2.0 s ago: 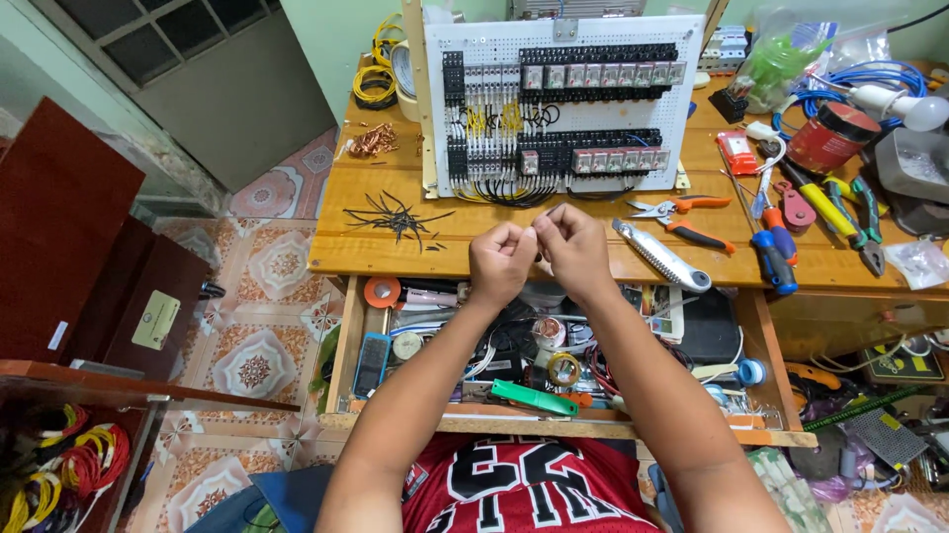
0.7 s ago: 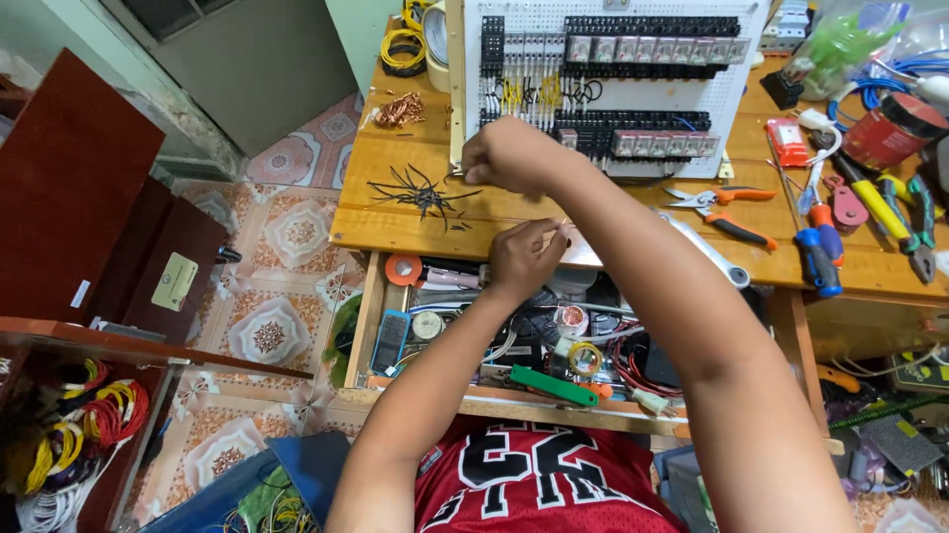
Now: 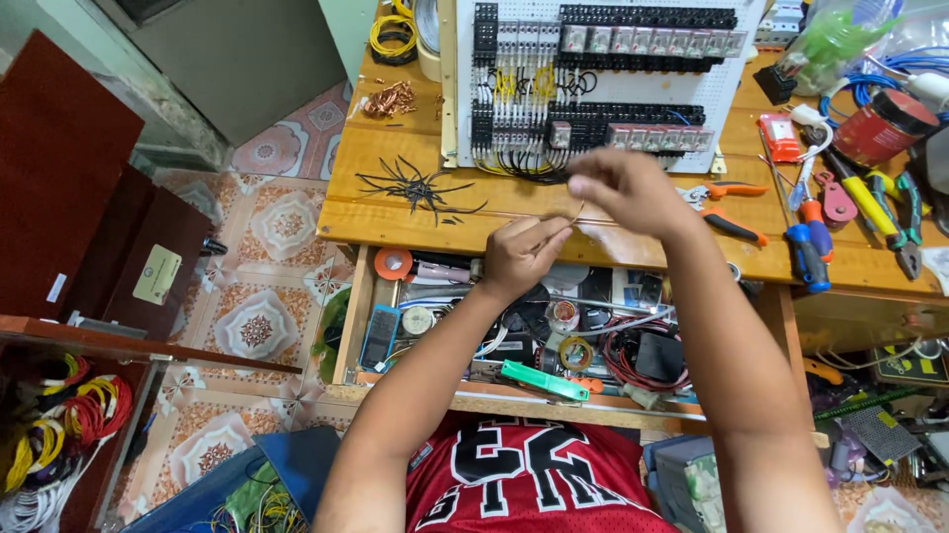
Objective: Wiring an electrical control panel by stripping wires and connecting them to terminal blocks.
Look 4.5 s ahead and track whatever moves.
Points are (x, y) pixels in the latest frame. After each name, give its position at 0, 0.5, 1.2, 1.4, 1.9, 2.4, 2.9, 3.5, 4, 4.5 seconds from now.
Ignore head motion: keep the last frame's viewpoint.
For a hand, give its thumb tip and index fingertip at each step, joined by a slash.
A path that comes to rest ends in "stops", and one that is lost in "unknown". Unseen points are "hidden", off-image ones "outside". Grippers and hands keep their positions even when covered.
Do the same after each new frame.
thin copper wire: (578, 212) (580, 223) (562, 224) (562, 226) (558, 226) (563, 229) (558, 225) (556, 224) stops
black insulation sleeve: hidden hidden (569, 247) (568, 248) (573, 258) (571, 257) (567, 250) (572, 264) (590, 258) (574, 277)
left hand: (567, 230)/(570, 225) (564, 223)/(565, 216) (554, 217)/(554, 211) (551, 215)/(552, 209) (550, 215)/(550, 210) (552, 221)/(553, 212) (550, 216)/(550, 210) (545, 211)/(546, 206) (539, 205)/(540, 201) (543, 206)/(541, 200)
right hand: (566, 190)/(567, 175) (595, 253)/(595, 247) (571, 252)/(575, 266) (573, 256)/(575, 272) (580, 277)/(582, 294) (571, 267)/(570, 292) (570, 252)/(562, 280) (572, 282)/(569, 320) (604, 278)/(595, 305) (583, 307)/(577, 325)

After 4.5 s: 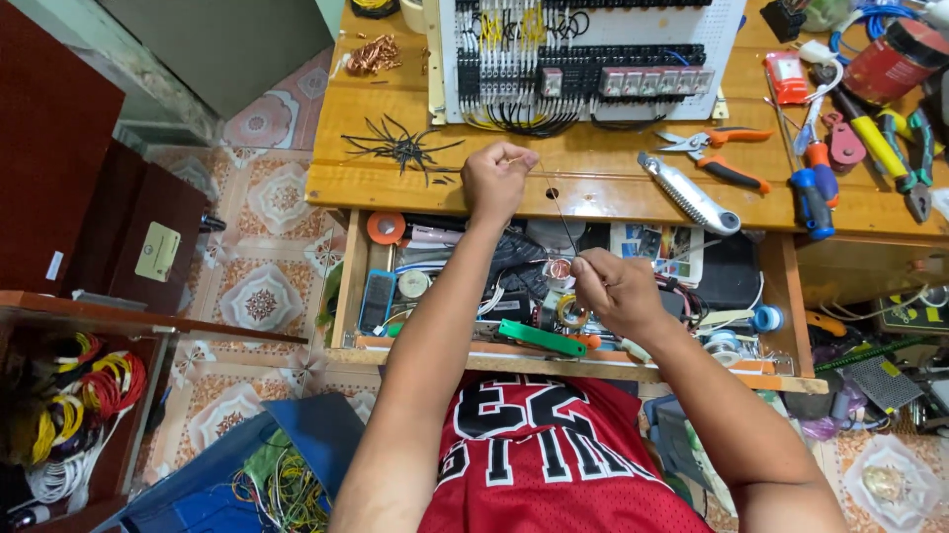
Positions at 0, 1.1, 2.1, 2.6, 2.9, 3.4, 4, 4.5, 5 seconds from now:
thin copper wire: (544, 172) (502, 146) (571, 178) (571, 151) (568, 154) (576, 165) (568, 160) (565, 173) (555, 180)
black insulation sleeve: (568, 232) (427, 128) hidden hidden hidden hidden hidden hidden hidden
left hand: (535, 160)/(533, 154) (505, 151)/(502, 162) (567, 166)/(577, 145) (557, 155)/(566, 147) (558, 166)/(571, 156) (568, 180)/(580, 168) (560, 174)/(565, 164) (557, 175)/(562, 165) (550, 182)/(547, 179)
right hand: (577, 262)/(572, 281) (426, 117)/(429, 98) (586, 186)/(580, 172) (568, 159)/(580, 146) (566, 161)/(572, 146) (586, 159)/(580, 156) (594, 126)/(591, 143) (571, 169)/(584, 156) (567, 176)/(557, 168)

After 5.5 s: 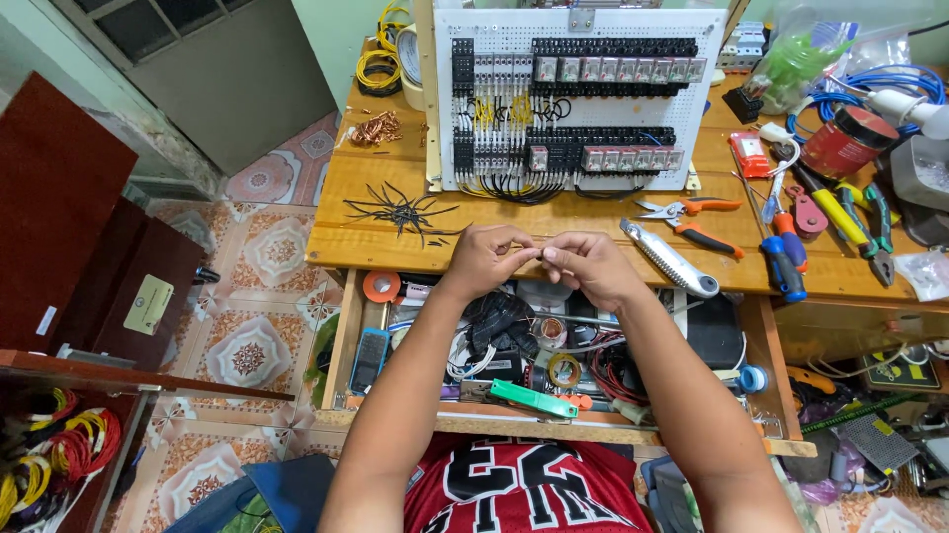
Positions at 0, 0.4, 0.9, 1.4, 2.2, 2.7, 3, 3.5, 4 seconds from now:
thin copper wire: (541, 250) (539, 243) (541, 241) (541, 236) (541, 222) (550, 233) (545, 234) (580, 241) (549, 232)
left hand: (537, 251)/(537, 246) (533, 247)/(537, 241) (540, 240)/(537, 237) (538, 231)/(538, 229) (526, 221)/(530, 218) (544, 239)/(552, 229) (540, 240)/(551, 232) (558, 254)/(571, 249) (533, 235)/(542, 229)
right hand: (546, 255)/(541, 252) (542, 251)/(540, 242) (548, 248)/(541, 239) (552, 237)/(552, 239) (555, 221)/(551, 223) (555, 223)/(557, 223) (546, 234)/(547, 227) (624, 189)/(618, 192) (592, 216)/(573, 209)

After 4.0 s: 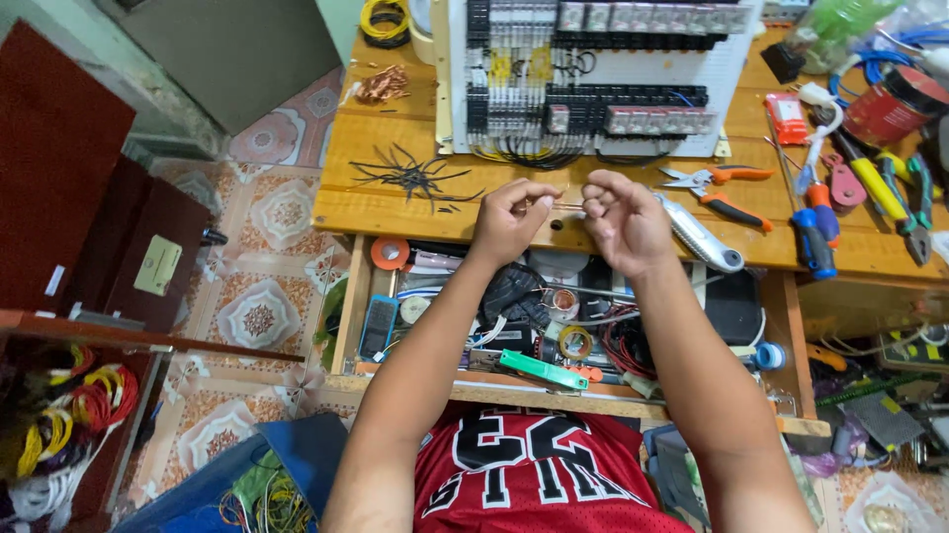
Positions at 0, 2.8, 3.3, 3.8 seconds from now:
left hand: (551, 201)/(561, 195) (552, 190)/(555, 196) (548, 181)/(555, 182) (542, 197)/(549, 195)

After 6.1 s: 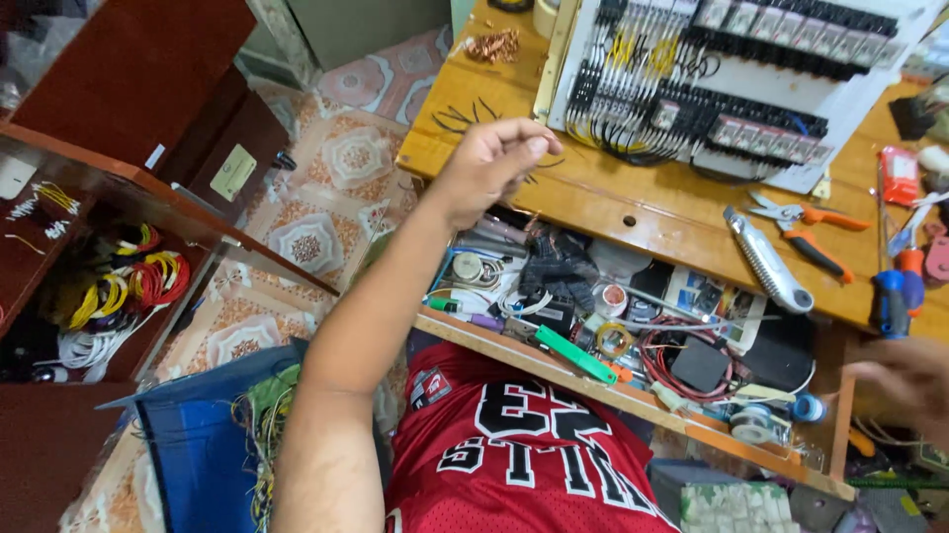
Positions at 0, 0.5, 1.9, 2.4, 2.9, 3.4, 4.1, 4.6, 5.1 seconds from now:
thin copper wire: (555, 160) (658, 172) (672, 188) (612, 201) (600, 211) (629, 223) (628, 229) (629, 197) (603, 197)
left hand: (544, 145)/(557, 148) (645, 176)/(661, 176) (613, 195)/(618, 192) (615, 212)/(619, 209) (608, 193)/(604, 199) (624, 216)/(620, 218) (626, 228)/(625, 227) (587, 183)/(588, 182) (564, 165)/(568, 159)

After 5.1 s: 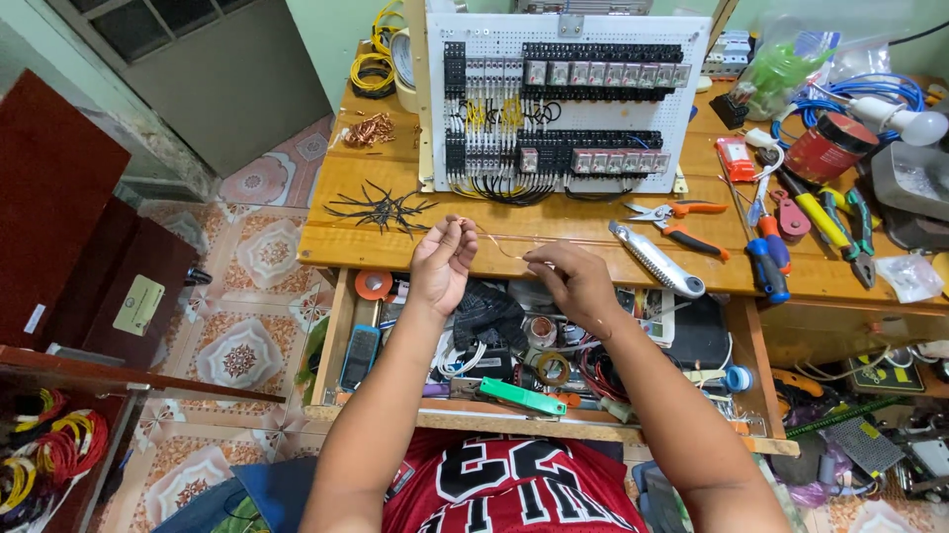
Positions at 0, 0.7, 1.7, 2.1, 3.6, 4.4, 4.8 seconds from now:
thin copper wire: (497, 246) (490, 269) (523, 238) (516, 259) (542, 273) (543, 269) (525, 276)
left hand: (455, 226)/(457, 219) (474, 234)/(475, 214) (481, 238)/(483, 219) (517, 260)/(524, 240) (531, 288)/(533, 274) (527, 284)/(529, 266) (514, 261)/(521, 250)
right hand: (528, 265)/(522, 259) (513, 296)/(509, 298) (561, 253)/(555, 231) (525, 270)/(520, 241) (547, 254)/(549, 248) (553, 253)/(546, 247) (534, 282)/(530, 279)

